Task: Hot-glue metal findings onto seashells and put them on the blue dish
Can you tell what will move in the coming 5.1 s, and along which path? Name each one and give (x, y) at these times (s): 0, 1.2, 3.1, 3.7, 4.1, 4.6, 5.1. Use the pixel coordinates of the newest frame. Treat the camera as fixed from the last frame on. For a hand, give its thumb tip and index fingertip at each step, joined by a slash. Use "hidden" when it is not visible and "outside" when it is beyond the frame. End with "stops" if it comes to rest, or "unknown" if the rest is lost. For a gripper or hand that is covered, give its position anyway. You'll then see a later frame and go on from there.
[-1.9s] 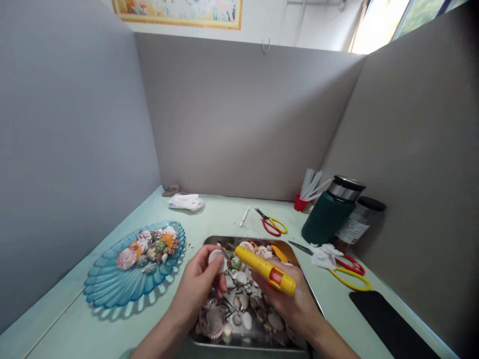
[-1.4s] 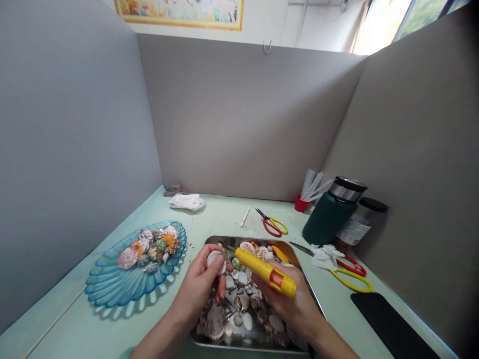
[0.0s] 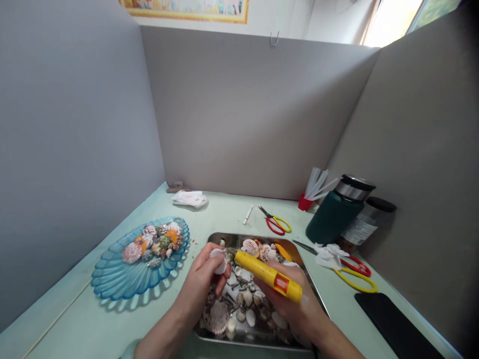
right hand: (260, 280)/(269, 292) (260, 284)/(260, 286) (266, 289)/(266, 292) (266, 286)/(264, 290) (265, 289)/(264, 292) (266, 288)/(265, 293) (264, 285)/(264, 292)

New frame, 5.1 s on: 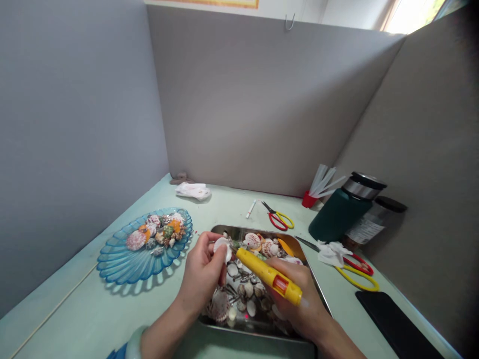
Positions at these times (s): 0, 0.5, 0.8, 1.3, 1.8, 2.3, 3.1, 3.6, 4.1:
left hand: (228, 242)/(224, 243) (227, 241)/(225, 240) (226, 239)/(227, 243) (228, 241)/(227, 244) (230, 243)/(231, 249) (229, 245)/(230, 251) stops

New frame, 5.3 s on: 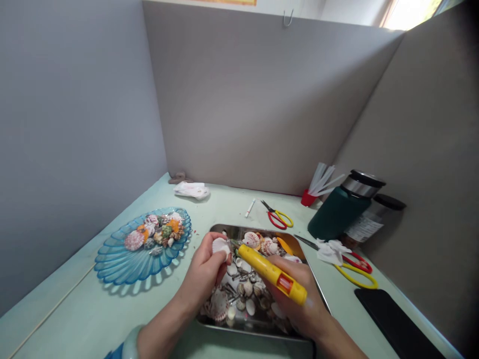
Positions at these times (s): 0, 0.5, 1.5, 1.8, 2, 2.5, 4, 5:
left hand: (229, 253)/(226, 240) (230, 252)/(227, 238) (224, 240)/(225, 242) (226, 243)/(224, 241) (225, 243)/(226, 241) (227, 242)/(225, 243) (226, 240)/(226, 238) (229, 246)/(231, 234)
right hand: (268, 277)/(264, 280) (268, 277)/(267, 283) (267, 283)/(267, 285) (266, 288)/(261, 280) (267, 280)/(263, 278) (261, 272)/(270, 284) (261, 272)/(270, 284) (268, 282)/(266, 282)

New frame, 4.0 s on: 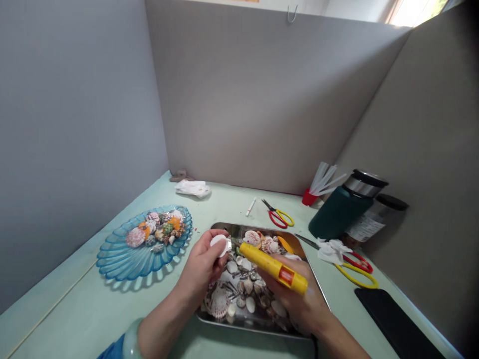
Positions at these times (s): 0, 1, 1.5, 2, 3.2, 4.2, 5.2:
right hand: (262, 270)/(270, 282) (268, 280)/(267, 280) (270, 279)/(264, 276) (269, 273)/(266, 273) (267, 274)/(262, 273) (268, 274)/(262, 271) (268, 278)/(269, 284)

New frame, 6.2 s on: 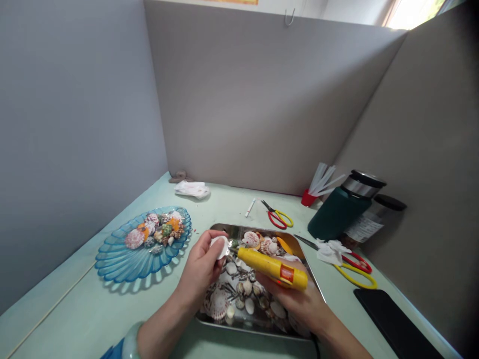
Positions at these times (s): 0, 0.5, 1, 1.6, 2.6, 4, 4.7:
right hand: (261, 276)/(258, 274) (265, 272)/(266, 276) (261, 271)/(268, 281) (262, 271)/(268, 282) (262, 271)/(269, 283) (261, 271)/(268, 284) (263, 276)/(272, 288)

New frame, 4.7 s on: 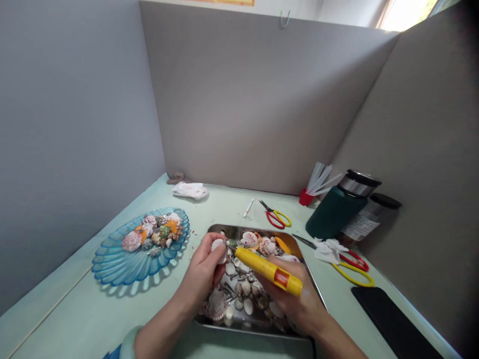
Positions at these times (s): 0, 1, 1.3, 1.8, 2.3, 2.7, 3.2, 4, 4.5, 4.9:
yellow hot glue gun: (268, 270) (268, 269) (269, 272) (267, 276) (267, 272) (268, 271) (272, 265) (282, 260) (263, 259) (257, 267)
white seashell: (219, 250) (219, 249) (218, 248) (217, 247) (219, 249) (220, 249) (223, 249) (227, 250) (235, 258) (236, 264)
left hand: (228, 241)/(227, 242) (225, 241)/(226, 241) (224, 240)/(224, 240) (224, 240)/(224, 240) (223, 239)/(226, 240) (226, 247)/(227, 239) (231, 255)/(233, 239) (230, 256)/(234, 236) (242, 259)/(242, 243) (245, 261)/(247, 262)
right hand: (261, 276)/(270, 288) (261, 276)/(269, 285) (261, 277)/(271, 289) (264, 284)/(270, 292) (262, 279)/(269, 289) (261, 278)/(269, 288) (260, 275)/(258, 274) (265, 267)/(261, 256) (251, 262)/(250, 265) (253, 276)/(250, 274)

